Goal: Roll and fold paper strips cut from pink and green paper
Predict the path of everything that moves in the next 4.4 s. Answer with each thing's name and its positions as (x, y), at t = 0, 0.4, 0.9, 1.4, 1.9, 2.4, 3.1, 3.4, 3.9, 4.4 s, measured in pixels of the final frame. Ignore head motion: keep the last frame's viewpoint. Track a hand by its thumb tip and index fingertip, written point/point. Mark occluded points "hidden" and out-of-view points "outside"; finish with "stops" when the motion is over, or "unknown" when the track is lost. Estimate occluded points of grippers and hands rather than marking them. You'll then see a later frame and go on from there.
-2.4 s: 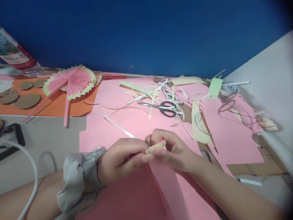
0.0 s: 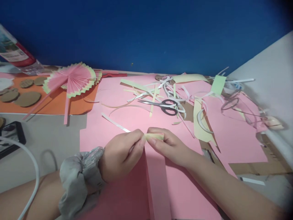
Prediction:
folded pink paper strip with yellow-green ends: (158, 177) (159, 178) (158, 176) (156, 175) (157, 176) (156, 177) (154, 177) (152, 178) stops
left hand: (144, 140)/(137, 151) (146, 144)/(140, 155) (144, 142)/(139, 155) (145, 143)/(141, 156) (144, 142)/(138, 153) (143, 138)/(136, 150) (145, 143)/(140, 150) (146, 142)/(140, 150) (146, 147)/(144, 154) (144, 152)/(140, 159)
right hand: (146, 139)/(160, 145) (147, 138)/(162, 147) (147, 136)/(162, 145) (145, 136)/(163, 144) (145, 136)/(162, 144) (144, 135)/(160, 140) (143, 136)/(157, 142) (144, 133)/(156, 143) (146, 140)/(162, 150) (149, 142)/(165, 150)

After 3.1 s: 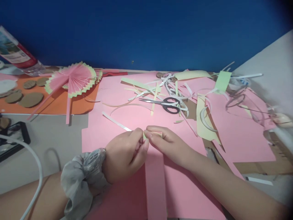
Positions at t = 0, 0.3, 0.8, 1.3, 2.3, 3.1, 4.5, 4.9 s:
folded pink paper strip with yellow-green ends: (155, 176) (154, 177) (151, 177) (152, 176) (152, 175) (155, 175) (135, 197) (133, 195)
left hand: (146, 141)/(141, 149) (147, 141)/(142, 148) (147, 146)/(145, 153) (145, 150)/(141, 158) (145, 148)/(139, 155) (148, 136)/(142, 147) (154, 158)/(140, 167) (152, 163)/(136, 168)
right hand: (144, 135)/(159, 141) (145, 132)/(157, 141) (148, 138)/(163, 148) (150, 140)/(166, 148) (148, 138)/(164, 147) (147, 132)/(161, 142) (151, 150)/(151, 147) (150, 154)/(151, 154)

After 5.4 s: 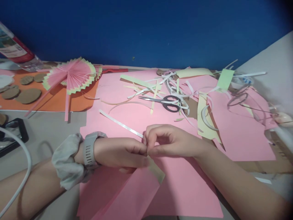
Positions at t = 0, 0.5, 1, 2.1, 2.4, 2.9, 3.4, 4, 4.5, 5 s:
folded pink paper strip with yellow-green ends: (135, 193) (134, 193) (151, 179) (154, 171) (154, 171) (156, 170) (156, 170) (155, 171) (154, 171) (160, 170)
left hand: (150, 163)/(136, 166) (151, 162)/(137, 165) (153, 144)/(141, 153) (146, 128)/(140, 139) (146, 127)/(139, 138) (146, 128)/(140, 139) (146, 127)/(137, 142) (144, 125)/(137, 141) (144, 129)/(150, 124) (145, 128)/(152, 125)
right hand: (151, 152)/(151, 153) (150, 152)/(151, 151) (175, 118)/(162, 136) (153, 126)/(164, 136) (151, 126)/(163, 136) (152, 125)/(166, 135) (153, 124)/(167, 135) (153, 124)/(167, 135) (152, 125)/(164, 136) (155, 123)/(166, 136)

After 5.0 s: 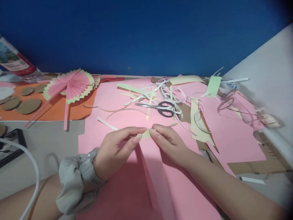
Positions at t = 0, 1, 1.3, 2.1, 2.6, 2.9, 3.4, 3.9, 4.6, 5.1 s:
folded pink paper strip with yellow-green ends: (156, 175) (148, 177) (150, 177) (147, 176) (148, 171) (145, 167) (145, 164) (146, 155) (145, 151) (143, 147)
left hand: (141, 134)/(147, 130) (137, 131)/(142, 131) (139, 131)/(142, 132) (136, 127)/(122, 102) (133, 126)/(119, 100) (130, 122)/(113, 98) (130, 122)/(113, 97) (144, 134)/(137, 144) (144, 133)/(133, 149) (140, 129)/(131, 146)
right hand: (150, 129)/(161, 141) (146, 131)/(159, 142) (147, 129)/(158, 140) (143, 132)/(152, 142) (141, 135)/(149, 145) (140, 137)/(151, 145) (140, 138)/(155, 143) (147, 131)/(158, 139) (150, 126)/(161, 137) (146, 130)/(156, 141)

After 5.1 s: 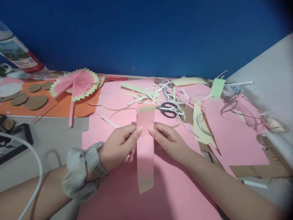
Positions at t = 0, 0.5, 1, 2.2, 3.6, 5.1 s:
folded pink paper strip with yellow-green ends: (146, 145) (144, 142) (143, 137) (148, 127) (140, 116) (143, 111)
left hand: (143, 127)/(134, 144) (141, 126)/(133, 143) (139, 123)/(134, 140) (145, 130)/(137, 141) (138, 123)/(131, 135) (145, 130)/(136, 140)
right hand: (149, 129)/(158, 140) (148, 131)/(157, 140) (146, 132)/(159, 140) (152, 123)/(162, 134) (146, 132)/(158, 140) (150, 126)/(159, 135)

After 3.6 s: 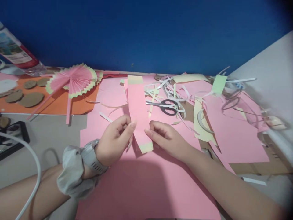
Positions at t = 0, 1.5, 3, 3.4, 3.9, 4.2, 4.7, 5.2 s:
folded pink paper strip with yellow-green ends: (139, 114) (142, 109) (135, 103) (139, 101) (140, 105) (137, 101) (147, 114) (161, 121)
left hand: (137, 121)/(130, 134) (144, 129)/(135, 139) (139, 123)/(132, 135) (141, 123)/(136, 136) (145, 127)/(144, 131) (148, 132)/(145, 133) (152, 137)/(150, 143) (154, 147)/(148, 158)
right hand: (145, 130)/(157, 139) (149, 124)/(158, 134) (145, 127)/(157, 137) (147, 127)/(159, 136) (148, 126)/(158, 137) (150, 129)/(155, 141) (152, 131)/(152, 151) (154, 129)/(163, 144)

